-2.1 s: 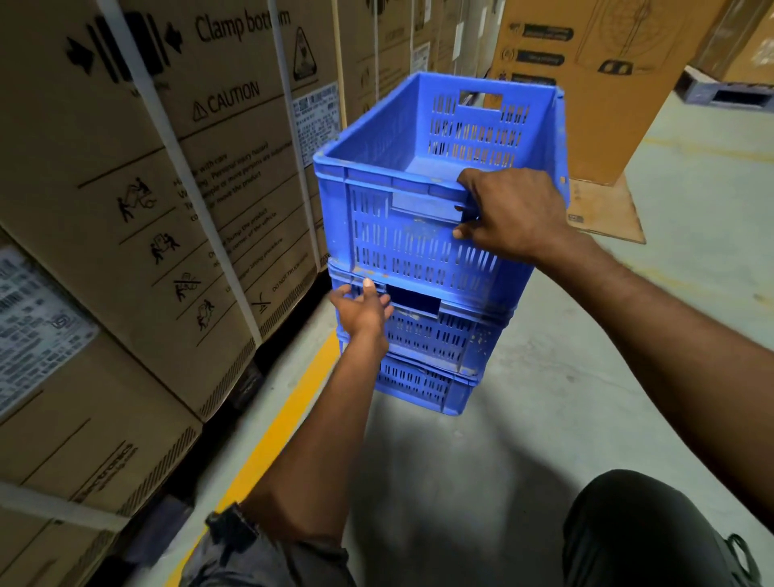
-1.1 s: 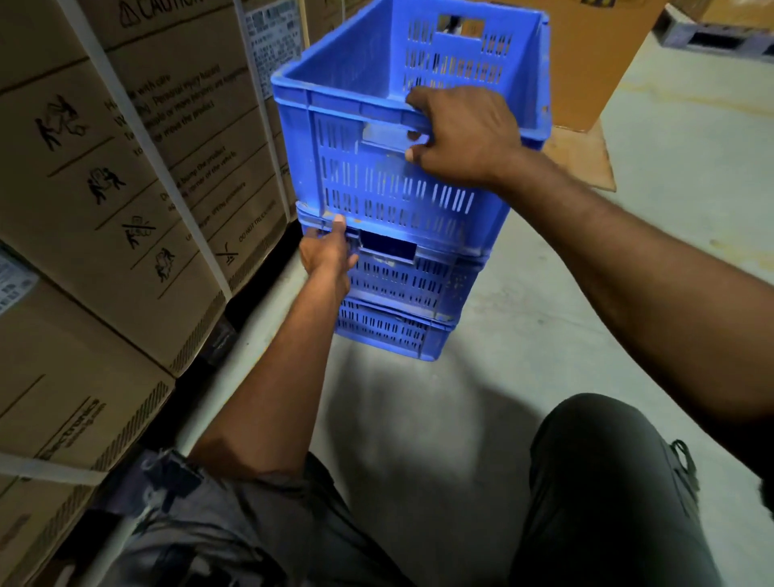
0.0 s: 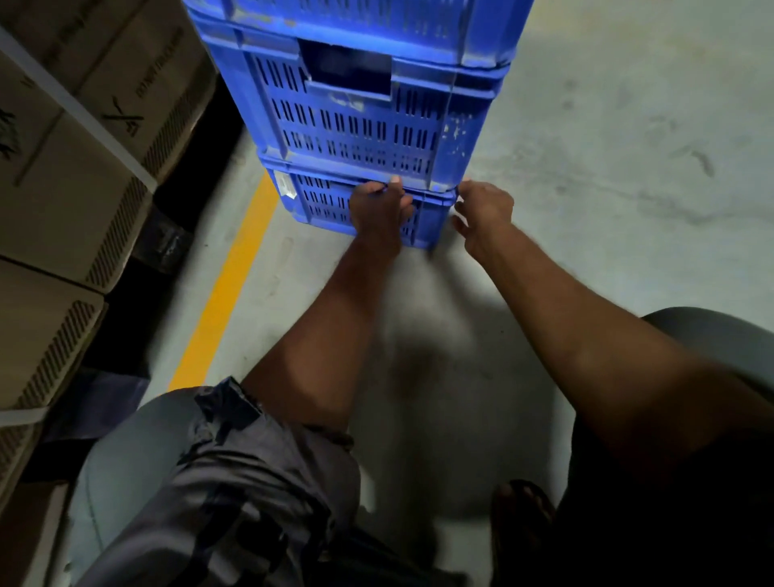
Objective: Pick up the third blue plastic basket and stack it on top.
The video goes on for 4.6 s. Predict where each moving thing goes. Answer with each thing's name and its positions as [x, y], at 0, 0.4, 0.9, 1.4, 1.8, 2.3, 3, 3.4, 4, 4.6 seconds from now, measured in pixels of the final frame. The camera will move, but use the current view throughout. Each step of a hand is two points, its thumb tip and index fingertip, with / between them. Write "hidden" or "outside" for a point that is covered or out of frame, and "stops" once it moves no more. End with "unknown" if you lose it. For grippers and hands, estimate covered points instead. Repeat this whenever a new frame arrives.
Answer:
left hand: [398, 189]/[385, 200] [410, 193]/[396, 203] [408, 198]/[403, 200] [346, 176]/[343, 188] [290, 175]/[284, 171] [266, 144]/[268, 161] [291, 161]/[279, 154] [249, 72]/[253, 86] [443, 71]/[434, 61] [428, 77]/[438, 71]
right hand: [454, 189]/[458, 191] [455, 185]/[457, 187] [457, 191]/[463, 197] [454, 194]/[466, 196] [449, 190]/[462, 196] [443, 192]/[464, 199] [445, 186]/[456, 195] [466, 141]/[490, 130] [492, 72]/[505, 59] [490, 77]/[498, 67]

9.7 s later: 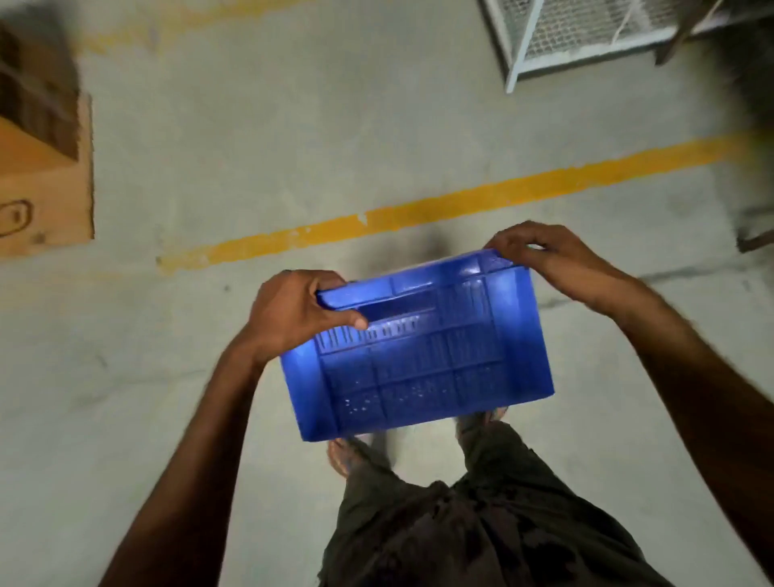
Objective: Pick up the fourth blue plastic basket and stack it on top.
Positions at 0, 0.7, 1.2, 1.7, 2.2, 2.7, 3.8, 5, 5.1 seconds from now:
blue plastic basket with a white edge: [417, 345] [56, 452] outside outside outside outside outside outside outside
left hand: [374, 325]/[345, 303] outside outside outside outside outside outside outside outside
right hand: [488, 235]/[481, 256] [26, 400]/[20, 397] outside outside outside outside outside outside outside

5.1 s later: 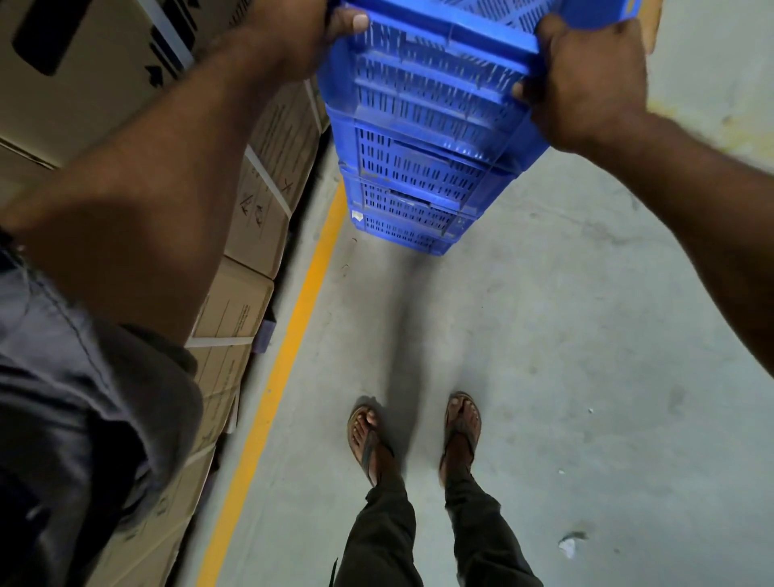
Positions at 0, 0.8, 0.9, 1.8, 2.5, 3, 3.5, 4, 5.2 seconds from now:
blue plastic basket with a white edge: [453, 54] outside outside outside outside outside outside outside outside
left hand: [357, 24]/outside [624, 84]/[556, 74] [663, 65]/[570, 78] outside/[581, 13] [611, 22]/[573, 17] [612, 6]/[589, 28] outside [595, 40]/[579, 52] [555, 82]/[550, 94]
right hand: [535, 76]/[554, 40] [610, 33]/[582, 33] [656, 30]/[613, 1] outside outside outside outside outside outside

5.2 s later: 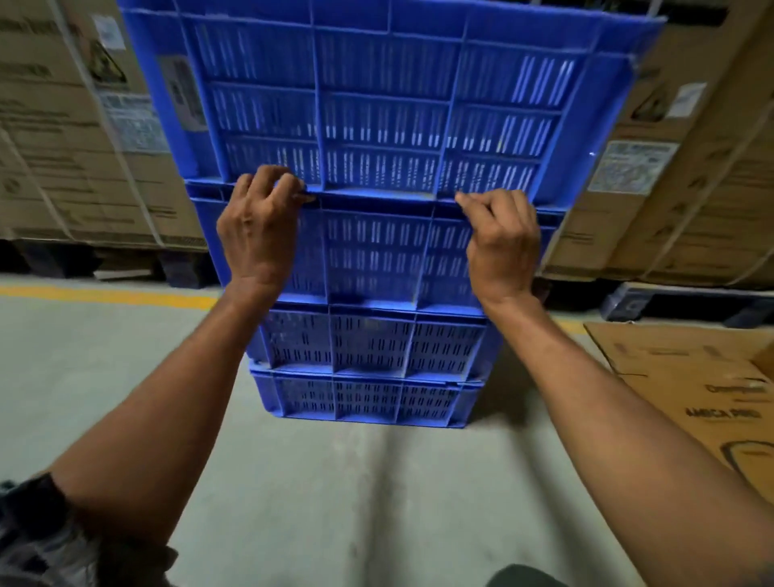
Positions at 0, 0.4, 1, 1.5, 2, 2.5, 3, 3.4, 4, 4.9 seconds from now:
left hand: [292, 185]/[285, 195] [293, 192]/[286, 195] [313, 189]/[299, 186] [413, 204]/[413, 201] [397, 279]/[400, 263] [365, 325]/[381, 307] [370, 329]/[379, 306] [367, 392]/[379, 371] [363, 390]/[373, 375] [249, 365]/[251, 351]
right hand: [476, 200]/[467, 193] [478, 202]/[471, 197] [477, 200]/[478, 205] [551, 211]/[548, 208] [484, 300]/[489, 289] [482, 313]/[478, 322] [462, 345]/[463, 338] [436, 387]/[436, 372] [435, 379]/[437, 379] [306, 380]/[308, 365]

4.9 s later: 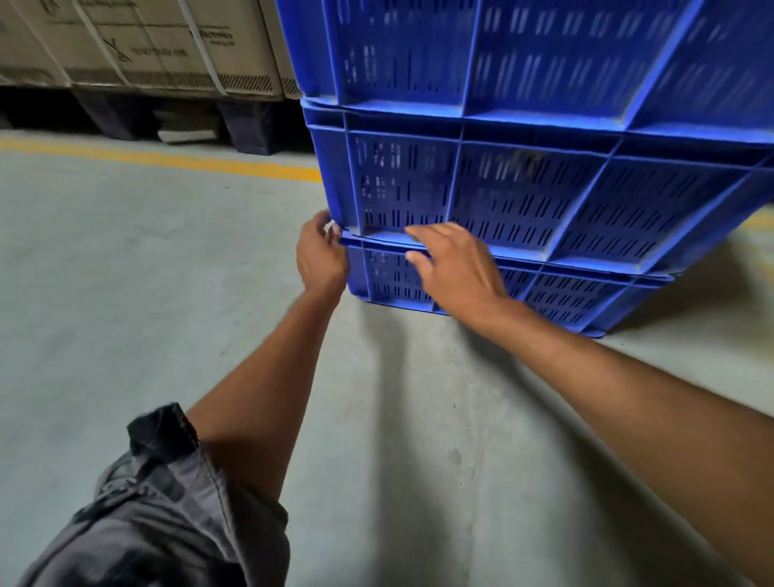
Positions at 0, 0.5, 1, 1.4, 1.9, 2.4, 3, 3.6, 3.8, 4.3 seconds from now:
left hand: [333, 232]/[335, 216] [338, 239]/[337, 228] [339, 238]/[338, 225] [311, 123]/[301, 85] [314, 118]/[292, 81] [310, 113]/[299, 97] outside outside outside unknown
right hand: [412, 252]/[413, 233] [379, 234]/[382, 239] [379, 245]/[376, 239] [424, 116]/[402, 84] [419, 103]/[410, 106] [427, 123]/[408, 117] outside outside outside unknown

